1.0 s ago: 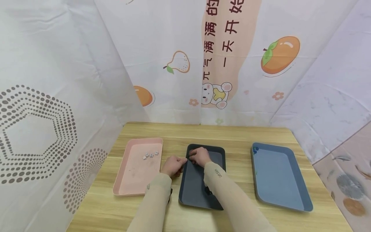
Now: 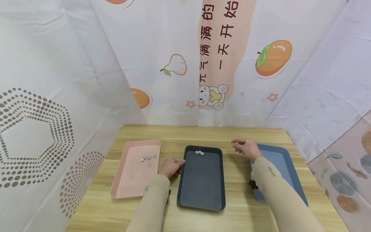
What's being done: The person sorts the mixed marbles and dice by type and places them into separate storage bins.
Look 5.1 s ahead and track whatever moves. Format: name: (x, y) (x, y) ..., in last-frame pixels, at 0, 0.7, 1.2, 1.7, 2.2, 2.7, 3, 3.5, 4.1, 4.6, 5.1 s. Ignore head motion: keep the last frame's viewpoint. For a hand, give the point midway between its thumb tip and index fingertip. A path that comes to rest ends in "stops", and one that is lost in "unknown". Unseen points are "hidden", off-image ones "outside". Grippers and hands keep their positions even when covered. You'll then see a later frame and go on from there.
small dark glass marble: (233, 144) (266, 154) (266, 161) (263, 166) (261, 165) hidden hidden hidden hidden hidden hidden
left hand: (182, 167) (181, 167) (182, 167) (182, 167) (181, 168) (181, 168) (181, 168) (181, 168) (182, 166) (188, 151) (197, 150)
right hand: (232, 144) (265, 154) (267, 162) (266, 168) (266, 165) (249, 152) (233, 156) (221, 167) (220, 173) stops

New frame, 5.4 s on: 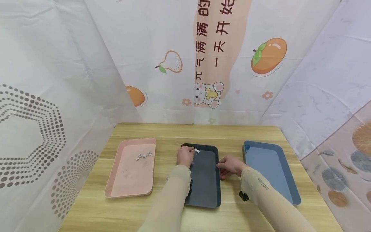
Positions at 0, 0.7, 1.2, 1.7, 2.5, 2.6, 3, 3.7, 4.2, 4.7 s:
small white die: (195, 150) (196, 151) (196, 153) (196, 154) (189, 145) (183, 144) (160, 146) (146, 150) (144, 158) (148, 156)
left hand: (193, 151) (195, 153) (195, 152) (196, 157) (188, 146) (182, 145) (159, 148) (143, 152) (142, 162) (142, 165)

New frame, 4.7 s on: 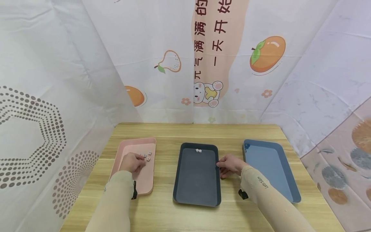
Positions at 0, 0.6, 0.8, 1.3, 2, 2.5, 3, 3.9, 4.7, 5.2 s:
small white die: (200, 151) (200, 151) (200, 151) (200, 151) (200, 151) (200, 150) (200, 153) (191, 145) (149, 151) (145, 156)
left hand: (142, 164) (153, 149) (163, 145) (185, 146) (198, 152) (201, 153) (200, 155) (190, 147) (148, 153) (144, 160)

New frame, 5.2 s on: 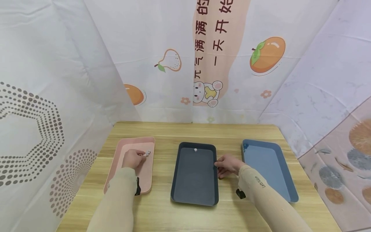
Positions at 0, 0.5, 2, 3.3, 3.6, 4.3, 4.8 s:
small white die: (195, 150) (195, 150) (195, 150) (196, 150) (195, 151) (195, 150) (176, 143)
left hand: (142, 159) (142, 157) (188, 145) (196, 152) (195, 153) (195, 151) (175, 144)

